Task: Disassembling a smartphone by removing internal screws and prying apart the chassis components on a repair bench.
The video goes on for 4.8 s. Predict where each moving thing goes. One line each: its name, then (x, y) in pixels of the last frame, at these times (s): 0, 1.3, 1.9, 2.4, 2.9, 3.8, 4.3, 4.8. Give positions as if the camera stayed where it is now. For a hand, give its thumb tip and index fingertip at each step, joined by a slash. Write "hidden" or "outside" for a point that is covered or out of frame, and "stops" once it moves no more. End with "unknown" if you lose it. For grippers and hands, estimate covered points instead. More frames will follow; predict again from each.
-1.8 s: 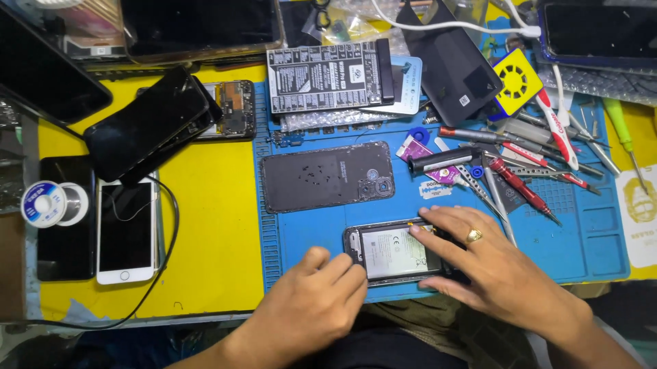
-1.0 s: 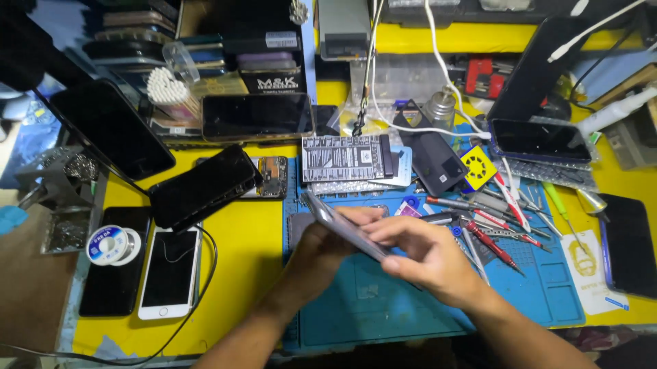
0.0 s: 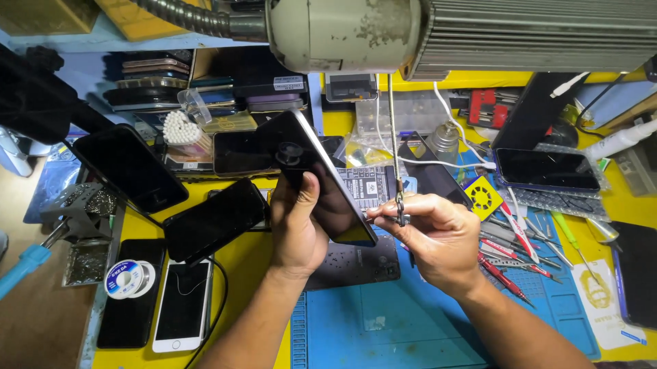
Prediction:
smartphone with exposed battery: (320, 176) (292, 222) (283, 231) (278, 227) (286, 232) (296, 237) (298, 240) (341, 264)
SIM ejector pin on a lanyard clip: (399, 208) (362, 173) stops
left hand: (309, 174)/(312, 155) (304, 228)/(291, 224) (295, 232)/(279, 211) (286, 228)/(278, 213) (301, 239)/(296, 235) (305, 245)/(297, 239) (313, 248)/(310, 240) (352, 270)/(343, 255)
right hand: (380, 228)/(391, 216) (342, 254)/(341, 253) (348, 270)/(349, 265) (353, 271)/(351, 269) (339, 281)/(335, 270) (340, 280)/(339, 276) (344, 275)/(340, 269) (367, 264)/(368, 222)

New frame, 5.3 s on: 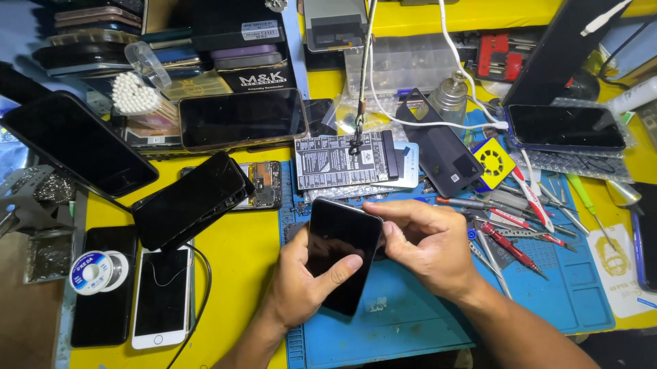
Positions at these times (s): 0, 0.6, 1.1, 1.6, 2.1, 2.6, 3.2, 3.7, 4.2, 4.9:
smartphone with exposed battery: (341, 252) (342, 243) (344, 245) (343, 273) (332, 259) (336, 266) (314, 288) (339, 300) (355, 303) (370, 309)
left hand: (355, 260)/(344, 236) (378, 259)/(315, 193) (377, 258)/(338, 206) (388, 286)/(367, 210) (372, 274)/(334, 195) (378, 296)/(347, 206) (291, 305)/(291, 253) (323, 307)/(323, 293) (347, 316)/(342, 303) (369, 327)/(363, 309)
right hand: (380, 228)/(370, 206) (385, 244)/(377, 226) (384, 257)/(371, 229) (380, 267)/(373, 249) (378, 276)/(344, 225) (380, 271)/(343, 232) (373, 275)/(357, 258) (416, 306)/(404, 294) (424, 308)/(414, 298) (427, 306)/(413, 297)

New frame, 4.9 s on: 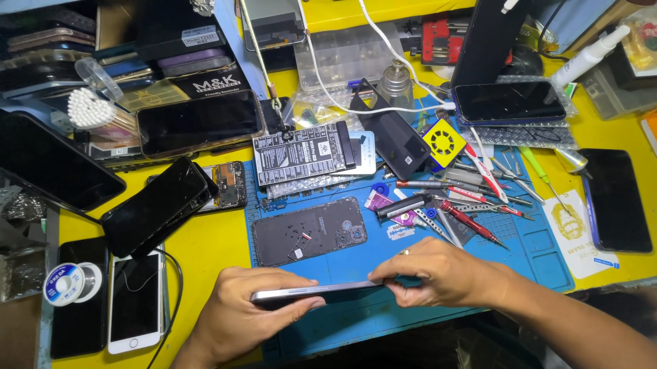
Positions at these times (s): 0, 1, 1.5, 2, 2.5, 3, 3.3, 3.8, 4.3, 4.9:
smartphone with exposed battery: (326, 291) (333, 297) (341, 305) (344, 305) (327, 297) (314, 297) (307, 296) (299, 298) (309, 299) (336, 290)
left hand: (322, 306)/(315, 291) (339, 313)/(333, 299) (337, 312)/(319, 321) (336, 308)/(320, 316) (318, 313)/(315, 294) (303, 309)/(298, 294) (292, 308)/(287, 293) (290, 303)/(283, 291) (307, 311)/(301, 298) (311, 328)/(326, 320)
right hand: (387, 285)/(370, 277) (362, 291)/(352, 286) (336, 310)/(338, 301) (325, 309)/(340, 300) (394, 299)/(358, 287) (386, 290)/(366, 280) (378, 290)/(360, 272) (375, 288)/(361, 275) (384, 293)/(368, 283) (436, 250)/(430, 244)

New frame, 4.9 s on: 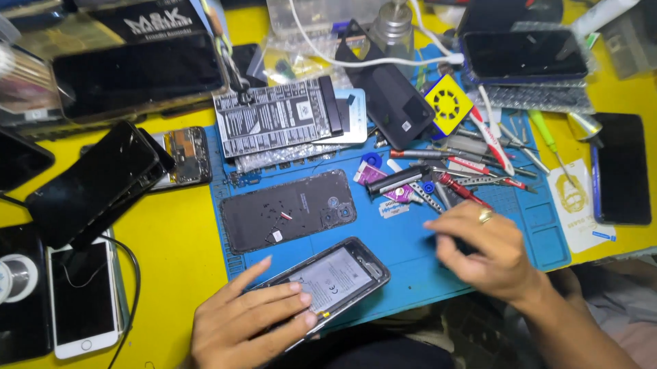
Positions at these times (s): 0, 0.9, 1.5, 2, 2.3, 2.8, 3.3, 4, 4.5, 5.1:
smartphone with exposed battery: (323, 287) (313, 298) (316, 294) (316, 294) (316, 294) (316, 294) (312, 292) (309, 291) (264, 216) (247, 155)
left hand: (295, 338)/(313, 324) (294, 350)/(307, 318) (286, 341)/(310, 314) (286, 344)/(308, 313) (288, 345)/(308, 312) (289, 343)/(308, 312) (287, 327)/(307, 312) (281, 325)/(302, 312) (280, 243)/(164, 175) (285, 181)/(182, 126)
right hand: (437, 233)/(430, 227) (468, 198)/(473, 186) (467, 199)/(473, 185) (467, 200)/(473, 186) (466, 200)/(473, 186) (433, 250)/(430, 242) (381, 287)/(368, 267) (374, 285)/(362, 265) (351, 252)/(340, 232) (332, 221)/(314, 187)

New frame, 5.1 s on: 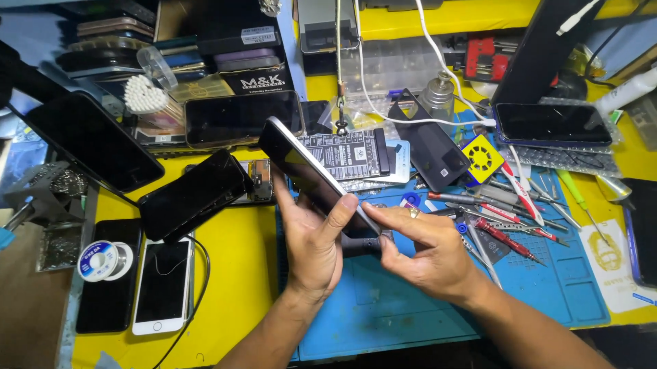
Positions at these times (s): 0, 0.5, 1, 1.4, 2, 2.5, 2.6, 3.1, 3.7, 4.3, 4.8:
smartphone with exposed battery: (318, 179) (311, 185) (316, 186) (323, 186) (334, 189) (338, 194) (339, 195) (334, 204) (350, 233) (389, 204) (384, 205)
left hand: (352, 198)/(278, 153) (350, 200)/(269, 163) (361, 206)/(266, 162) (367, 210)/(275, 161) (373, 220)/(296, 158) (357, 222)/(341, 171) (362, 227)/(343, 169) (339, 241)/(350, 172) (343, 265)/(373, 206) (383, 236)/(369, 165) (380, 231)/(364, 171)
right hand: (381, 240)/(370, 208) (382, 237)/(374, 215) (381, 241)/(370, 210) (382, 245)/(367, 207) (384, 239)/(374, 205) (369, 277)/(370, 238) (371, 278)/(373, 237) (386, 254)/(373, 242) (391, 270)/(386, 246) (445, 206)/(446, 176) (439, 203)/(437, 183)

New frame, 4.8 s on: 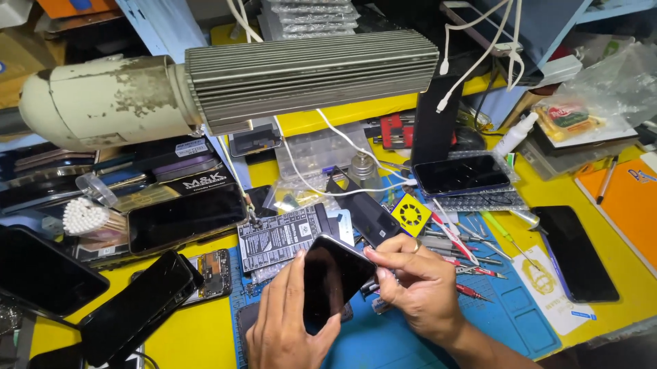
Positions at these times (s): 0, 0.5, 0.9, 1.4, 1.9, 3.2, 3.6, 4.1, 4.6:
smartphone with exposed battery: (331, 279) (320, 284) (324, 297) (340, 293) (347, 301) stops
left hand: (331, 306)/(301, 254) (293, 299)/(301, 262) (313, 303)/(322, 272) (353, 347)/(321, 262) (360, 353)/(329, 262) (360, 351)/(343, 273) (363, 350)/(346, 275) (352, 337)/(335, 269) (355, 339)/(340, 271)
right hand: (375, 270)/(367, 253) (370, 288)/(354, 254) (376, 292)/(355, 265) (358, 347)/(351, 258) (355, 312)/(354, 256) (347, 316)/(357, 276) stops

